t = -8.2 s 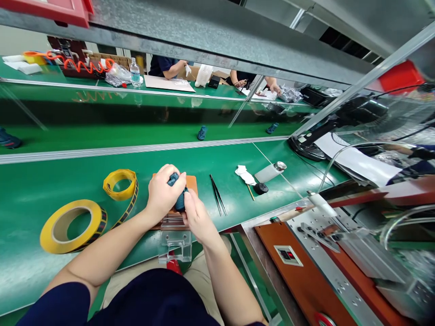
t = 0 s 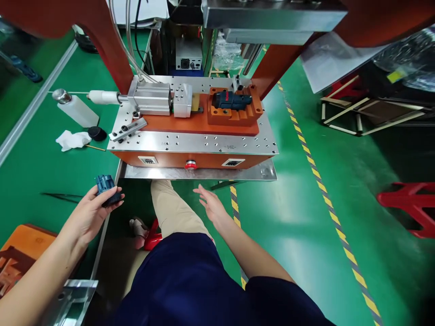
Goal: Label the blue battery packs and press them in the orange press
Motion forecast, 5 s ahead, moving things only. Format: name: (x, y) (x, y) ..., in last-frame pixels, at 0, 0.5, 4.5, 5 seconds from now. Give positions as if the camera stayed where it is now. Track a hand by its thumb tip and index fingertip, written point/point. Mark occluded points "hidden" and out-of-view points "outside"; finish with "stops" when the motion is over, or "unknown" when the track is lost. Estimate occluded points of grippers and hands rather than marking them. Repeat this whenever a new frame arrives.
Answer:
blue battery pack: (107, 190) (115, 167) hidden hidden
left hand: (118, 188)/(116, 185) (127, 169)/(124, 161) outside outside
right hand: (199, 188)/(197, 191) (217, 183)/(202, 183) (33, 242)/(29, 244) outside

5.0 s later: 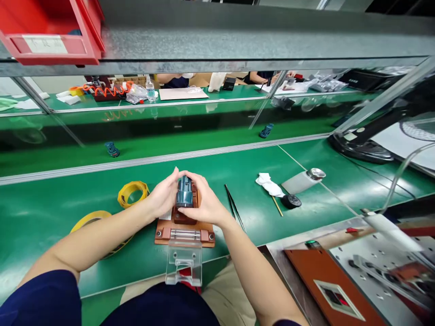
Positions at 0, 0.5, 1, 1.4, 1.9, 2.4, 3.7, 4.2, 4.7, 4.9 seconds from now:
black tweezers: (234, 207) (234, 207) (233, 205) (237, 200) (214, 190) (164, 188) (209, 180) stops
yellow label roll with loose strip: (105, 222) (105, 222) (105, 222) (110, 226) (108, 236) (107, 240) (103, 227) stops
clear hinged jig lid: (184, 263) (183, 262) (186, 213) (188, 220) stops
left hand: (180, 168)/(191, 172) (165, 283)/(175, 263) (171, 203)/(179, 201) (154, 193)/(151, 193) (138, 202)/(133, 201) (134, 208)/(128, 211) (185, 244)/(190, 225) (183, 242)/(189, 226) (184, 242)/(189, 223) (187, 241)/(190, 211)
right hand: (180, 206)/(184, 170) (183, 212)/(185, 186) (233, 212)/(240, 205) (241, 213)/(241, 210) (200, 195)/(200, 191) (148, 196)/(154, 192) (196, 187)/(198, 188) stops

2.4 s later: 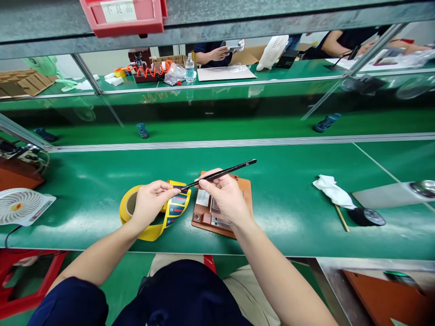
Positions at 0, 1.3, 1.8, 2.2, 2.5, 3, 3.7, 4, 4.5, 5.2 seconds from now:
blue battery pack: (228, 189) (228, 189) (228, 189) (228, 189) (228, 189) (228, 189) (228, 189) (228, 189) (227, 190) (239, 196)
black tweezers: (217, 175) (264, 173) (263, 174) (263, 173) (259, 173) (291, 173) (283, 204) stops
yellow label roll with loose strip: (153, 213) (145, 201) stops
clear hinged jig lid: (219, 214) (219, 214) (219, 214) (219, 214) (219, 214) (219, 214) (221, 253) (225, 254) stops
left hand: (180, 190)/(173, 192) (225, 234)/(233, 218) (223, 232)/(232, 218) (224, 232)/(232, 215) (228, 232)/(234, 203) (237, 224)/(234, 189) (227, 280)/(235, 271) (224, 255)/(238, 249) (223, 254)/(237, 249) (231, 181)/(229, 165)
right hand: (200, 180)/(204, 178) (246, 180)/(246, 180) (246, 180)/(247, 180) (245, 179)/(246, 180) (245, 179)/(244, 180) (269, 173)/(267, 173) (251, 206)/(239, 198) (239, 200)/(229, 193) (233, 195)/(223, 191) (233, 211)/(244, 194)

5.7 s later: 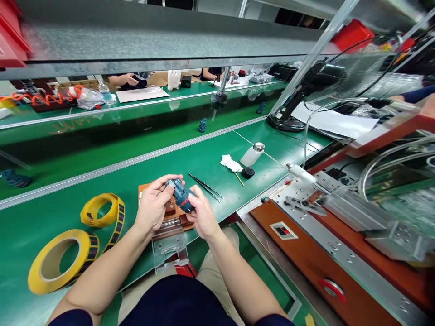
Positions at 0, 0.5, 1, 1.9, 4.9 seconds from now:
blue battery pack: (181, 196) (166, 200) (168, 197) (180, 187) hidden
left hand: (176, 183)/(178, 176) (170, 180)/(167, 191) (170, 182)/(168, 190) (183, 190)/(179, 175) unknown
right hand: (187, 193)/(189, 200) (175, 198)/(171, 209) (168, 207)/(170, 204) (185, 204)/(189, 182) outside

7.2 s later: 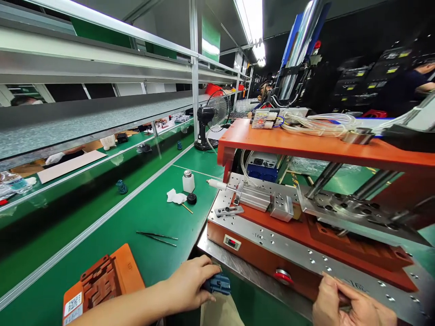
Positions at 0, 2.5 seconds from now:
left hand: (215, 307)/(221, 277) (210, 300)/(220, 275)

